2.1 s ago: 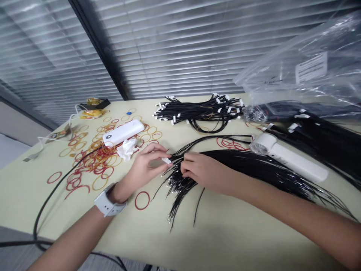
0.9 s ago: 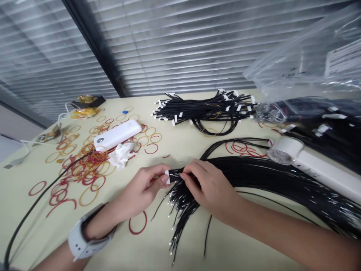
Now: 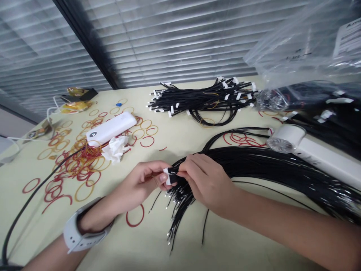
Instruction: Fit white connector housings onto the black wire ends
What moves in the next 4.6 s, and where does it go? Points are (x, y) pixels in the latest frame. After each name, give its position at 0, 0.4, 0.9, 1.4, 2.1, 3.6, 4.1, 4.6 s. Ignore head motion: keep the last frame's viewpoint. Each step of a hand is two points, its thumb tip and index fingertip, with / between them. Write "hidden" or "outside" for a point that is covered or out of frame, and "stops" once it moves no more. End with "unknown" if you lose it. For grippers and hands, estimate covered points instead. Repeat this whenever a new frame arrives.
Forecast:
right hand: (183, 170)/(183, 177) (183, 172)/(183, 180) (183, 169)/(179, 172) (182, 171)/(182, 174) (181, 171)/(181, 174) (184, 172)/(179, 176) (186, 170)/(178, 162) (186, 170)/(178, 164)

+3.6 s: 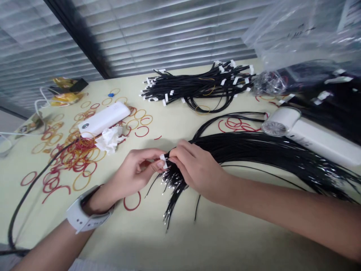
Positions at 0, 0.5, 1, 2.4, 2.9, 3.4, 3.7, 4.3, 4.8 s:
white connector with black wire harness: (165, 160) (165, 160) (165, 160) (168, 168) (168, 159) (167, 163) (166, 163) stops
left hand: (165, 163)/(169, 163) (166, 162)/(171, 161) (167, 161)/(172, 163) (168, 169)/(171, 171) (167, 161)/(171, 162) (167, 164)/(169, 169) (167, 164)/(171, 167) (168, 167)/(170, 170) (171, 166)/(171, 170)
right hand: (177, 159)/(173, 163) (179, 157)/(170, 149) (179, 156)/(171, 151) (178, 165)/(170, 166) (180, 156)/(170, 153) (182, 163)/(172, 162) (182, 162)/(176, 163) (182, 161)/(176, 170) (180, 161)/(175, 164)

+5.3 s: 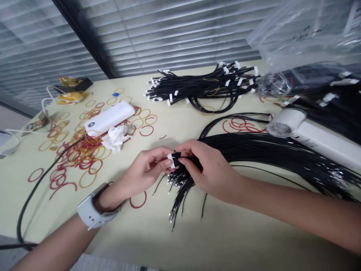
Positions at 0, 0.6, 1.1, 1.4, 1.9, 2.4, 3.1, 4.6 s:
white connector with black wire harness: (173, 160) (170, 159) (170, 157) (170, 158) (169, 156) (165, 150) (164, 150) (166, 153)
left hand: (173, 162)/(178, 161) (173, 160)/(175, 161) (171, 158)/(174, 160) (171, 159)/(173, 163) (171, 158)/(173, 159) (167, 151)/(167, 153) (167, 150)/(167, 153) (168, 153)/(172, 154)
right hand: (186, 159)/(177, 154) (184, 157)/(177, 160) (189, 156)/(179, 156) (188, 156)/(178, 158) (183, 153)/(172, 156) (195, 159)/(188, 165) (174, 164)/(179, 166) (182, 155)/(183, 160)

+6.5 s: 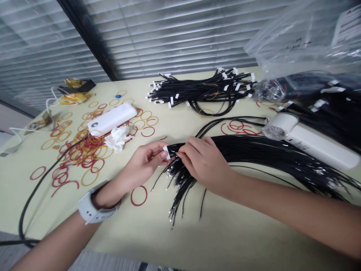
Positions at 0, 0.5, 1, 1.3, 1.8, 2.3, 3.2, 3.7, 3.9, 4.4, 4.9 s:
white connector with black wire harness: (169, 152) (169, 152) (170, 156) (170, 154) (170, 156) (172, 158) (174, 160) (172, 156) (173, 155) (166, 149) (166, 150)
left hand: (172, 153)/(173, 154) (172, 154)/(173, 150) (173, 157)/(174, 157) (171, 156)/(173, 155) (171, 156)/(174, 156) (172, 160)/(176, 160) (175, 163)/(176, 163) (174, 158)/(176, 158) (175, 158)/(175, 158) (168, 150)/(170, 151) (169, 150)/(170, 152)
right hand: (181, 154)/(182, 156) (180, 155)/(182, 159) (180, 160)/(181, 164) (183, 157)/(180, 159) (184, 158)/(180, 162) (186, 160)/(182, 165) (186, 160)/(183, 168) (189, 157)/(175, 156) (187, 156)/(177, 160) (185, 162)/(186, 164) (181, 154)/(180, 156)

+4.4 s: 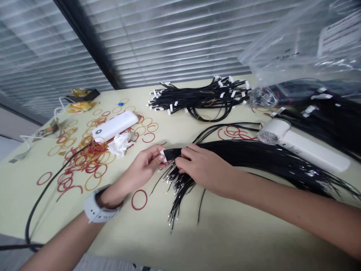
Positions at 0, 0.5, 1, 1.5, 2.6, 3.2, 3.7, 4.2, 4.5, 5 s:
white connector with black wire harness: (165, 155) (166, 156) (167, 157) (168, 157) (165, 151) (170, 139) (197, 112) (216, 107) (244, 95) hidden
left hand: (168, 156)/(169, 156) (168, 156)/(169, 157) (170, 158)/(171, 160) (171, 158)/(172, 159) (165, 153)/(165, 151) (164, 137)/(160, 140) (212, 150)/(211, 151) (214, 145)/(207, 145) (238, 168)/(224, 139) (230, 163)/(221, 135)
right hand: (184, 167)/(184, 169) (179, 160)/(178, 161) (180, 158)/(181, 162) (182, 158)/(181, 162) (181, 163)/(179, 165) (177, 143)/(180, 142) (203, 123)/(206, 124) (224, 122)/(223, 122) (250, 105)/(243, 108) unknown

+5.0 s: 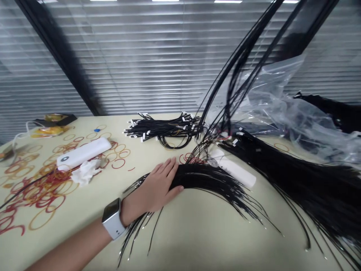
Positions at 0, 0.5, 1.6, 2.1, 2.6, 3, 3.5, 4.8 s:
left hand: (183, 187)/(179, 163) (182, 187)/(179, 163) (170, 177)/(172, 163) (164, 193)/(168, 169) (164, 192)/(170, 175) (155, 205)/(159, 172) (152, 216)/(165, 180) (150, 204)/(159, 172)

